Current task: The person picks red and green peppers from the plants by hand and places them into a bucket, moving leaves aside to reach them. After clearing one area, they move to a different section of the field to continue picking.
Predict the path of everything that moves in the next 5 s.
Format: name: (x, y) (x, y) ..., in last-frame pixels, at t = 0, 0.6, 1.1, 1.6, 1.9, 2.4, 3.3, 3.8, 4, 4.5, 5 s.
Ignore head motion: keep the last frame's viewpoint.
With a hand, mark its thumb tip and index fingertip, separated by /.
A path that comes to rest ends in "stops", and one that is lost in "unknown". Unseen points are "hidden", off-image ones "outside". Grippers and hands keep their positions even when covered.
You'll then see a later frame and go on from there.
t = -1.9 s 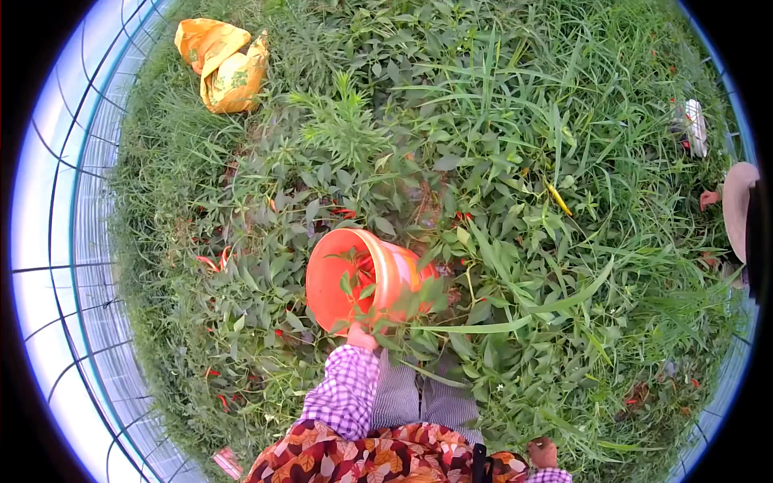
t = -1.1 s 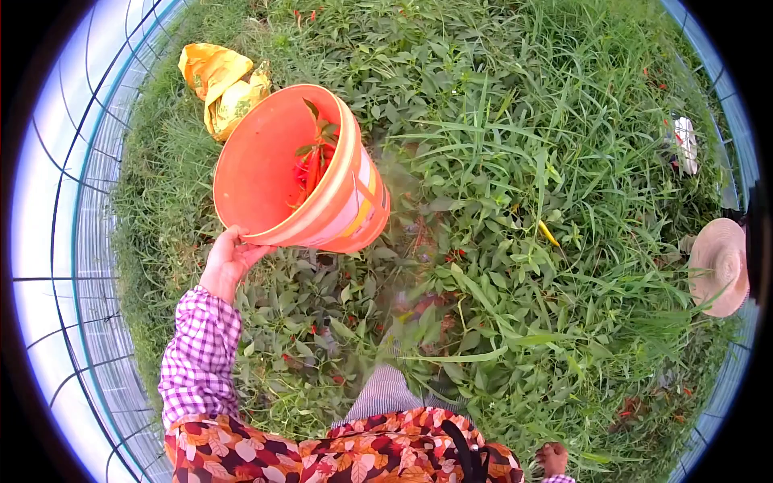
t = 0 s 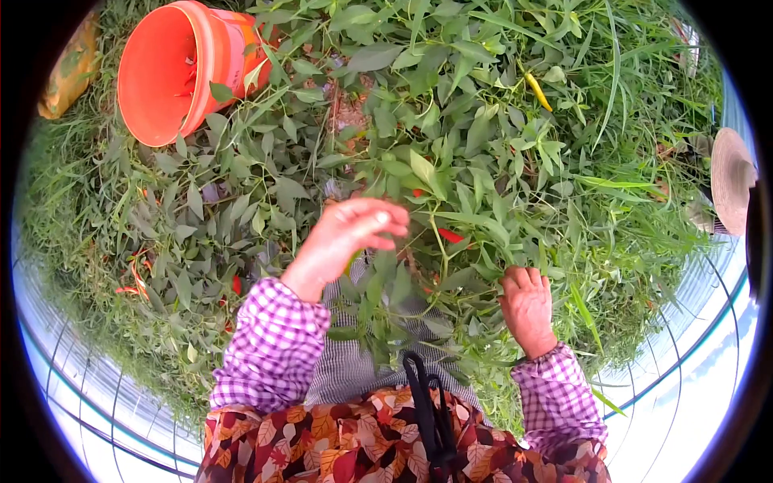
bunch of red peppers with leaves: (449, 235) (462, 227) (443, 308) (370, 343) (333, 292) (424, 322) (324, 318) (227, 305) (233, 309) (381, 355) (196, 319)
left hand: (386, 213)/(401, 209) (488, 263)/(466, 237) (464, 262)/(465, 270) (426, 306)/(416, 324) (391, 245)/(392, 240) (446, 277)/(448, 260) (413, 326)/(423, 309) (151, 266)/(156, 248) (183, 268)/(184, 244) (386, 373)/(382, 363) (136, 297)/(141, 287)
right hand: (505, 296)/(505, 281) (536, 282)/(540, 270) (532, 301)/(540, 288) (494, 346)/(498, 336) (499, 346)/(502, 334) (517, 331)/(520, 324) (435, 319)/(438, 302) (454, 307)/(456, 292) (460, 295)/(469, 269) (404, 377)/(399, 359) (465, 355)/(461, 348)

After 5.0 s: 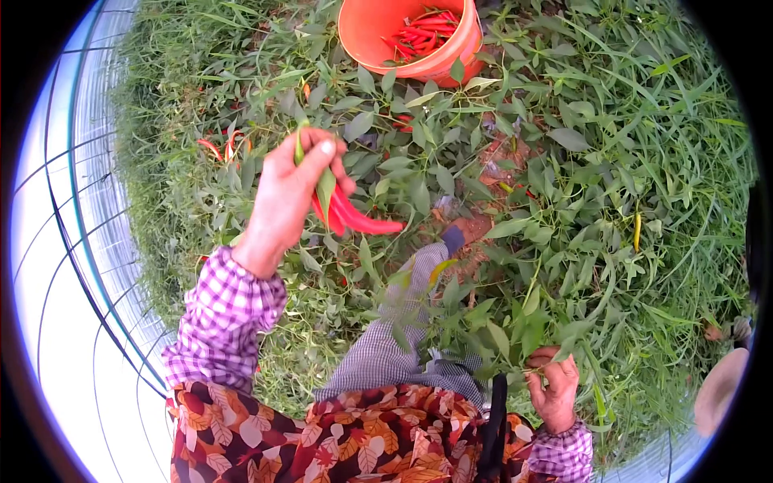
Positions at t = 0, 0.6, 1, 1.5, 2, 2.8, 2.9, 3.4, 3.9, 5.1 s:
red and green pepper pair: hidden hidden hidden hidden hidden hidden (364, 281) (379, 295) (394, 310) (573, 411)
left hand: (330, 146)/(338, 144) (359, 222)/(355, 202) (380, 363)/(381, 339) (352, 326)/(351, 314) (330, 320)/(324, 316) (320, 323)/(318, 313) (331, 321)/(324, 304) (335, 308)/(337, 296) (308, 321)/(311, 316) (298, 325)/(298, 317)
right hand: (529, 375)/(533, 367) (515, 367)/(531, 337) (433, 361)/(442, 321) (472, 313)/(480, 281) (397, 304)/(390, 284) (345, 288)/(342, 286) (346, 295)/(342, 293) (338, 301)/(342, 303) (353, 293)/(360, 297) outside

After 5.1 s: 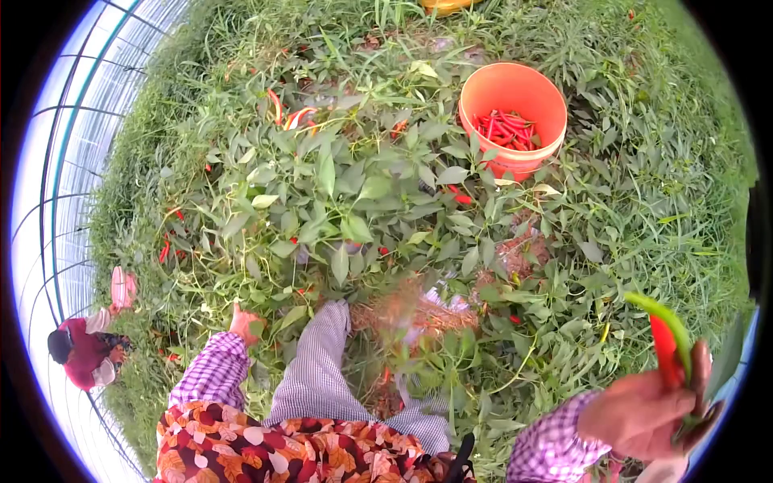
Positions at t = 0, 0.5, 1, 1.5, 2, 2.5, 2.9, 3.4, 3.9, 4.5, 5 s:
handful of red peppers: hidden hidden hidden hidden (298, 303) (317, 276) (331, 256) (370, 256) (349, 243) (469, 118) hidden
left hand: (257, 331)/(260, 324) (259, 341)/(265, 332) (266, 296)/(273, 286) (281, 269)/(291, 266) (271, 260)/(277, 259) (260, 264)/(267, 266) (278, 266)/(288, 271) (355, 268)/(356, 257) (327, 254)/(330, 256) (328, 306)/(335, 298) (381, 273)/(388, 254)
right hand: (692, 400)/(722, 379) (386, 203)/(389, 198) (310, 264)/(312, 248) (294, 249)/(297, 247) (273, 275)/(287, 280) (333, 241)/(331, 241) (304, 284)/(301, 278) (350, 265)/(359, 262) (338, 265)/(341, 249) (461, 118)/(457, 104) (427, 230)/(430, 231)

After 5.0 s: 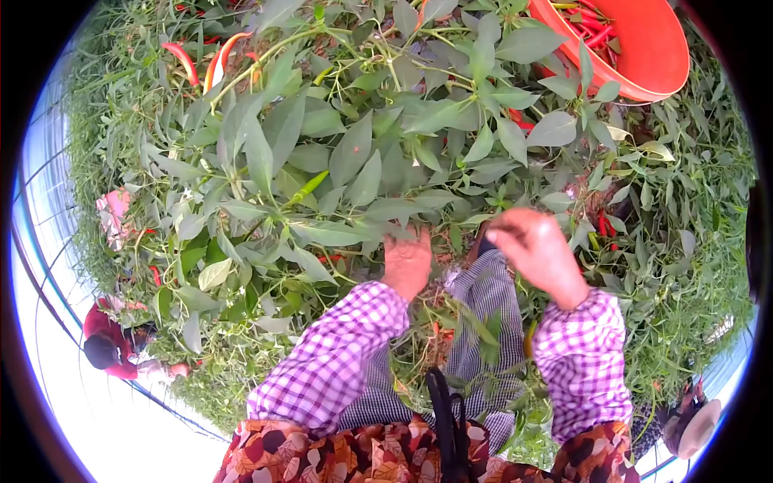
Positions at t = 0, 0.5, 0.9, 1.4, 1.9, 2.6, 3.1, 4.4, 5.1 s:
pair of red peppers: hidden (445, 247) (445, 247) (445, 247) (445, 247) (465, 282) (586, 270) hidden hidden
left hand: (409, 247)/(416, 221) (398, 310)/(408, 295) (393, 328)/(406, 317) (419, 335)/(426, 314) (414, 343)/(428, 330) (409, 352)/(424, 344) (412, 344)/(426, 334) (319, 265)/(316, 227) (243, 268)/(242, 246)
right hand: (494, 239)/(497, 233) (515, 261)/(518, 256) (447, 283)/(446, 272) (505, 328)/(503, 316) (496, 340)/(489, 332) (456, 329)/(446, 323) (572, 300)/(582, 285) (211, 77)/(214, 69) (216, 101)/(218, 96)

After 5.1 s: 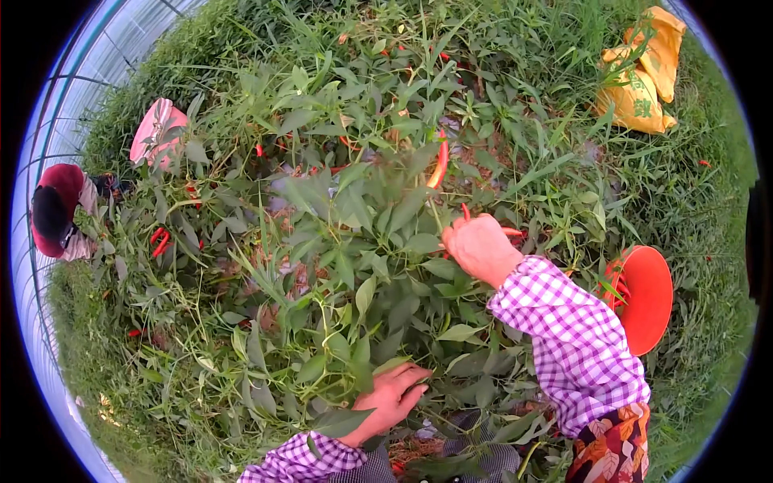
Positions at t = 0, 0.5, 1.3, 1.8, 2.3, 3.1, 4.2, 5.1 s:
bunch of orange-red peppers: (473, 222) (447, 326) (441, 368) (474, 361) (494, 412) (683, 337) hidden hidden
orange and red pepper pair: hidden (464, 300) (464, 300) (464, 300) (464, 300) (464, 300) (508, 285) (486, 319)
left hand: (424, 389)/(429, 372) (415, 339)/(416, 324) (452, 324)/(444, 314) (476, 341)/(475, 344) (468, 322)/(466, 312) (446, 319)/(438, 305) (446, 330)/(439, 311) (471, 318)/(459, 312)
right hand: (459, 245)/(461, 242) (467, 349)/(471, 344) (443, 397)/(455, 388) (482, 392)/(487, 382) (494, 361)/(487, 364) (680, 346)/(685, 330) (470, 321)/(471, 312) (474, 348)/(488, 339)

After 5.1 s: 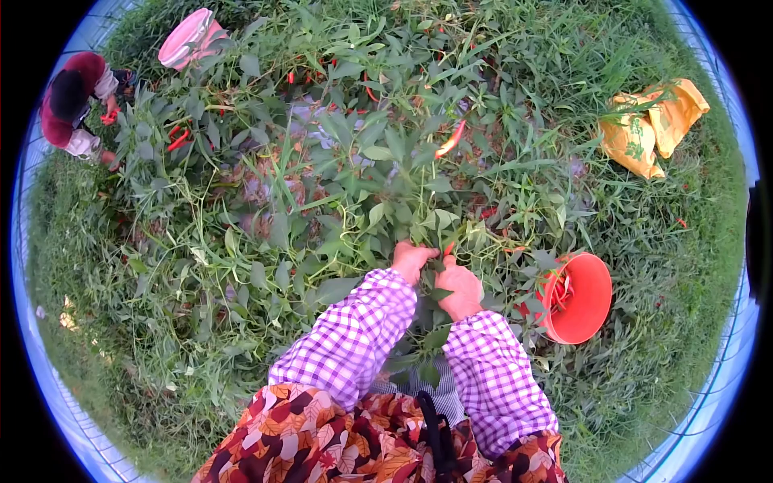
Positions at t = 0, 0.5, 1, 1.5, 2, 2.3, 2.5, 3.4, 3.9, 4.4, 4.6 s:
orange and red pepper pair: (449, 251) (447, 265) (428, 305) (462, 288) hidden hidden hidden hidden hidden hidden hidden
red pepper with pale patch: (452, 140) (452, 140) (452, 140) (452, 140) (452, 140) (452, 140) (444, 134) (422, 190) (449, 240) hidden hidden
left hand: (438, 248)/(431, 242) (436, 256)/(430, 243) (414, 234)/(405, 229) (408, 249)/(401, 237) (385, 276)/(389, 265) (388, 276)/(392, 266) (385, 277)/(390, 268) (389, 291)/(397, 276) (368, 185)/(366, 187) (343, 185)/(344, 180) (351, 182)/(355, 176)
right hand: (436, 268)/(448, 267) (432, 273)/(441, 271) (426, 307)/(438, 306) (445, 284)/(449, 282) (594, 281)/(600, 270) (470, 165)/(472, 156) (422, 159)/(421, 154) (426, 197)/(428, 186) (411, 213)/(413, 209) (410, 211)/(410, 201) (410, 213)/(410, 203)

